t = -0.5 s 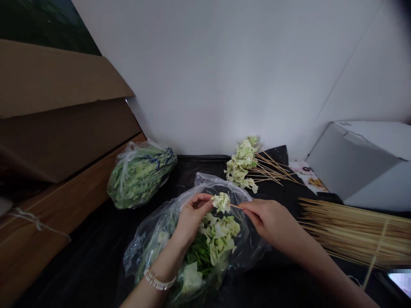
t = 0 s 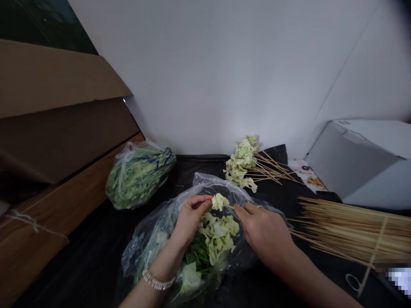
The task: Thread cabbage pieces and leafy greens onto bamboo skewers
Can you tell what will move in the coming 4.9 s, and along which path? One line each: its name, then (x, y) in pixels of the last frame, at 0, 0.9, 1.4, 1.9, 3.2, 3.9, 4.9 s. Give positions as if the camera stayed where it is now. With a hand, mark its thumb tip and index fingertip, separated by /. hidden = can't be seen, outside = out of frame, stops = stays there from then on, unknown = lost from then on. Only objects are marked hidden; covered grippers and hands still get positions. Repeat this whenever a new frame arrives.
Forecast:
bamboo skewer with cabbage: (230, 207) (234, 194) (236, 193) (238, 194) (239, 203) (233, 208) (234, 206)
left hand: (215, 201)/(213, 198) (224, 213)/(218, 205) (227, 229)/(224, 229) (220, 209)/(216, 201) (217, 203)/(214, 196) (215, 202)/(210, 195) (214, 201)/(210, 197)
right hand: (244, 218)/(235, 211) (250, 206)/(236, 197) (252, 204)/(238, 196) (253, 202)/(239, 198) (252, 208)/(240, 210) (244, 212)/(236, 218) (244, 210)/(238, 219)

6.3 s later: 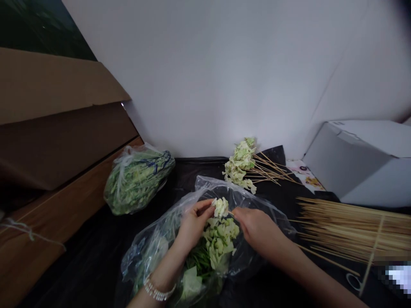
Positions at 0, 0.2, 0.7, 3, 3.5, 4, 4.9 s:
bamboo skewer with cabbage: (231, 213) (239, 204) (276, 145) hidden hidden hidden hidden
bamboo skewer: hidden hidden hidden (348, 199) (308, 262) (282, 256) (295, 267)
small pale cabbage piece: (215, 203) (220, 196) (261, 139) hidden hidden hidden hidden
left hand: (217, 206)/(217, 200) (211, 198)/(211, 193) (218, 205)/(214, 197) (218, 219)/(220, 224) (222, 219)/(221, 217) (216, 215)/(214, 209) (218, 220)/(217, 212)
right hand: (241, 219)/(235, 223) (246, 206)/(243, 217) (274, 150)/(270, 150) (337, 206)/(313, 194) (243, 220)/(230, 204) (237, 232)/(222, 218) (239, 234)/(228, 219)

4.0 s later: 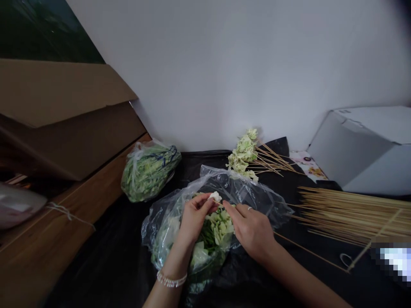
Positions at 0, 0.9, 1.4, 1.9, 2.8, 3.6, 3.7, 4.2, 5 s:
bamboo skewer: (275, 233) (287, 242) (286, 246) (294, 249) (288, 226) (292, 227) (293, 228) (291, 227) (294, 234)
small white cabbage piece: (216, 197) (221, 199) (229, 204) (240, 215) (240, 194) (240, 195) (241, 196) (240, 192) (230, 201)
white cabbage piece: hidden hidden hidden hidden hidden hidden hidden (225, 203) (220, 193)
left hand: (217, 199)/(216, 195) (220, 204)/(219, 198) (226, 212)/(227, 201) (222, 241)/(238, 219) (214, 201)/(221, 190) (228, 210)/(229, 208) (228, 209)/(229, 208) (226, 199)/(223, 194) (223, 197)/(218, 193)
right hand: (236, 214)/(223, 202) (238, 216)/(229, 204) (239, 214)/(232, 212) (248, 213)/(244, 211) (249, 197)/(247, 199) (250, 199)/(247, 201) (249, 199)/(247, 201) (249, 199)/(243, 198) (250, 213)/(239, 210)

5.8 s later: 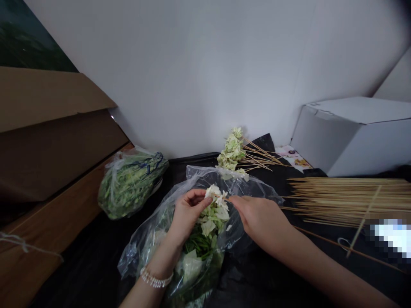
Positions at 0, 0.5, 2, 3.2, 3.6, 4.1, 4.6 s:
small white cabbage piece: (223, 198) (225, 197) (231, 188) (225, 195) (225, 196) (224, 201) (225, 200)
white cabbage piece: (213, 192) (216, 196) (224, 186) (222, 196) (222, 197) (218, 202) (218, 203)
left hand: (214, 200)/(209, 195) (217, 202)/(213, 198) (210, 195)/(207, 197) (211, 206)/(213, 189) (216, 200)/(213, 193) (206, 199)/(207, 191) (210, 204)/(208, 185)
right hand: (240, 208)/(230, 207) (241, 209)/(231, 209) (242, 199)/(233, 197) (240, 203)/(235, 206) (238, 203)/(235, 208) (236, 208)/(233, 214) (236, 208)/(229, 210)

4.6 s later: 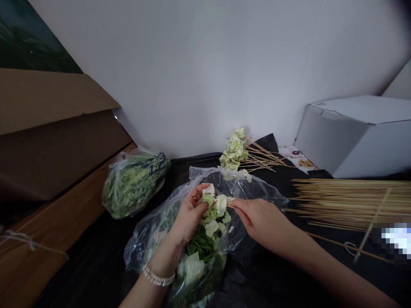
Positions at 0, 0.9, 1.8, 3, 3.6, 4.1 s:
bamboo skewer: (292, 228) (293, 242) (295, 248) (293, 226) (291, 231) (290, 232)
light green cabbage leaf piece: (209, 196) (212, 196) (216, 198) stops
left hand: (212, 205)/(211, 186) (216, 205)/(215, 187) (213, 212)/(221, 191) (214, 198)/(214, 192) stops
right hand: (239, 210)/(232, 212) (240, 217)/(229, 215) (241, 220)/(230, 219) (240, 206)/(243, 218) (240, 208)/(238, 218) (237, 207)/(237, 218)

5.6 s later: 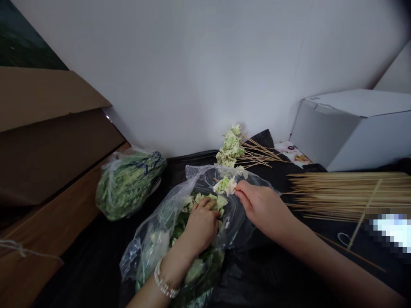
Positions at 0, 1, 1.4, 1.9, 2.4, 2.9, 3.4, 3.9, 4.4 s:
small white cabbage piece: (233, 186) (232, 200) (233, 200) (227, 206) (230, 200) (230, 202) (231, 199) (228, 199) (226, 200)
white cabbage piece: (230, 186) (228, 198) (229, 198) (223, 206) (227, 200) (227, 200) (228, 198) (226, 198) (223, 199)
light green cabbage leaf piece: (222, 185) (221, 198) (222, 199) (218, 206) (220, 202) (220, 201) (221, 198) stops
left hand: (216, 219)/(223, 218) (208, 196)/(203, 184) (201, 190)/(198, 186) (204, 192)/(201, 191) (215, 202)/(210, 194) (212, 197)/(207, 193) (212, 197)/(208, 192) (214, 200)/(207, 197) (207, 193)/(205, 193)
right hand: (238, 192)/(237, 196) (238, 200)/(240, 209) (241, 200)/(241, 207) (234, 210)/(236, 219) (237, 203)/(238, 212) (237, 203)/(239, 213) (238, 200)/(239, 209) (234, 202)/(236, 209) (232, 201)/(233, 209)

